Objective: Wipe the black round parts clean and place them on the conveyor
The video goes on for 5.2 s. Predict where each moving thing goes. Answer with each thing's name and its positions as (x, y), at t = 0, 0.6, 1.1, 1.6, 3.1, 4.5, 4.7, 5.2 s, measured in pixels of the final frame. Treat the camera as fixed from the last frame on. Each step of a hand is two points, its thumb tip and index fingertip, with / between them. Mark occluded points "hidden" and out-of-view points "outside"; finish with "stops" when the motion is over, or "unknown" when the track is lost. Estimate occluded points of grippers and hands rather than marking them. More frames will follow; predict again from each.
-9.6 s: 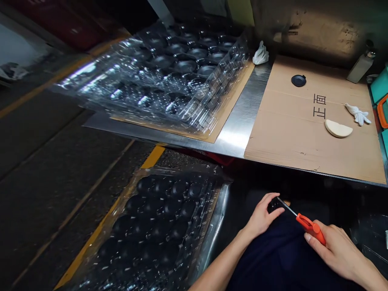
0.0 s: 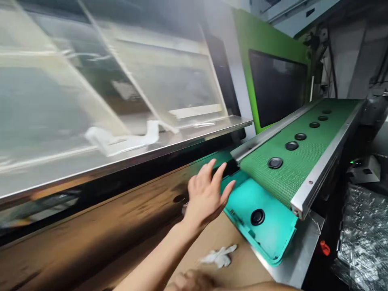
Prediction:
black round part: (229, 167) (199, 230) outside outside outside outside outside outside
left hand: (232, 183)/(225, 165) (210, 226)/(207, 216) outside outside outside outside outside outside

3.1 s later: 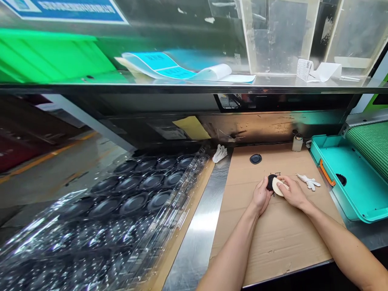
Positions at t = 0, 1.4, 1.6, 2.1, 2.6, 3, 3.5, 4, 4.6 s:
cream half-round sponge: (278, 187) (274, 181) (284, 179) (274, 194) (288, 177) (283, 188) (283, 188) hidden hidden
white cloth glove: (310, 182) (310, 182) (310, 182) (310, 182) (310, 182) (310, 182) (295, 181) (277, 181) (280, 182)
black round part: (271, 183) (270, 182) (272, 183) (274, 182) (269, 184) (261, 179) (256, 177) (277, 192) (279, 193)
left hand: (268, 175)/(275, 175) (269, 177)/(274, 179) (268, 176)/(274, 177) (271, 177)/(277, 177) (264, 176)/(272, 175) (255, 176)/(265, 170) (247, 173)/(262, 171) (273, 178)/(282, 194) (278, 179)/(283, 199)
right hand: (278, 185)/(276, 181) (278, 182)/(277, 176) (284, 177)/(283, 173) (277, 188)/(273, 186) (288, 176)/(287, 173) (294, 174)/(292, 173) (302, 175)/(304, 177) (282, 184)/(277, 183) (283, 186)/(282, 190)

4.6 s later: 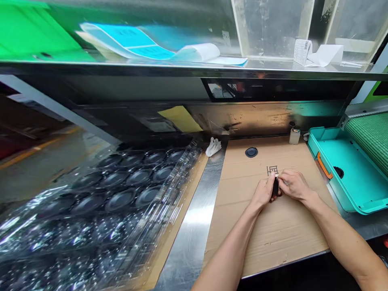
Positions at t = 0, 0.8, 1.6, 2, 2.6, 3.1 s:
white cloth glove: (277, 175) (278, 176) (303, 178) stops
black round part: (275, 187) (276, 186) (261, 177) (265, 174) stops
left hand: (275, 172)/(280, 193) (275, 173)/(281, 194) (254, 169)/(270, 173) (260, 169)/(271, 167) (272, 176)/(260, 164) (273, 178)/(257, 160)
right hand: (279, 180)/(278, 184) (281, 181)/(279, 185) (277, 182)/(274, 178) (270, 182)/(268, 176) (278, 179)/(277, 174) (278, 179)/(278, 174)

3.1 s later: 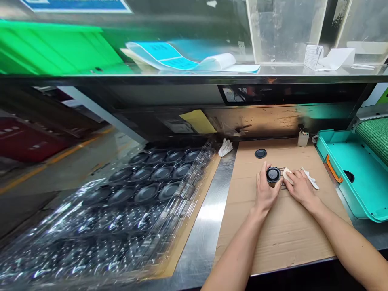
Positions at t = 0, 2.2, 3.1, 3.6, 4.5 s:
cream half-round sponge: (287, 175) (286, 177) (277, 178) (275, 181) (287, 173)
black round part: hidden (335, 150) (274, 179) (278, 175) (280, 179)
left hand: (282, 178)/(267, 161) (345, 146)/(333, 142) (273, 172)/(276, 165) (272, 171)/(278, 168) (278, 172)/(282, 165)
right hand: (286, 180)/(286, 175) (283, 184)/(284, 180) (277, 180)/(277, 170) (277, 182)/(275, 173) (281, 180)/(286, 167)

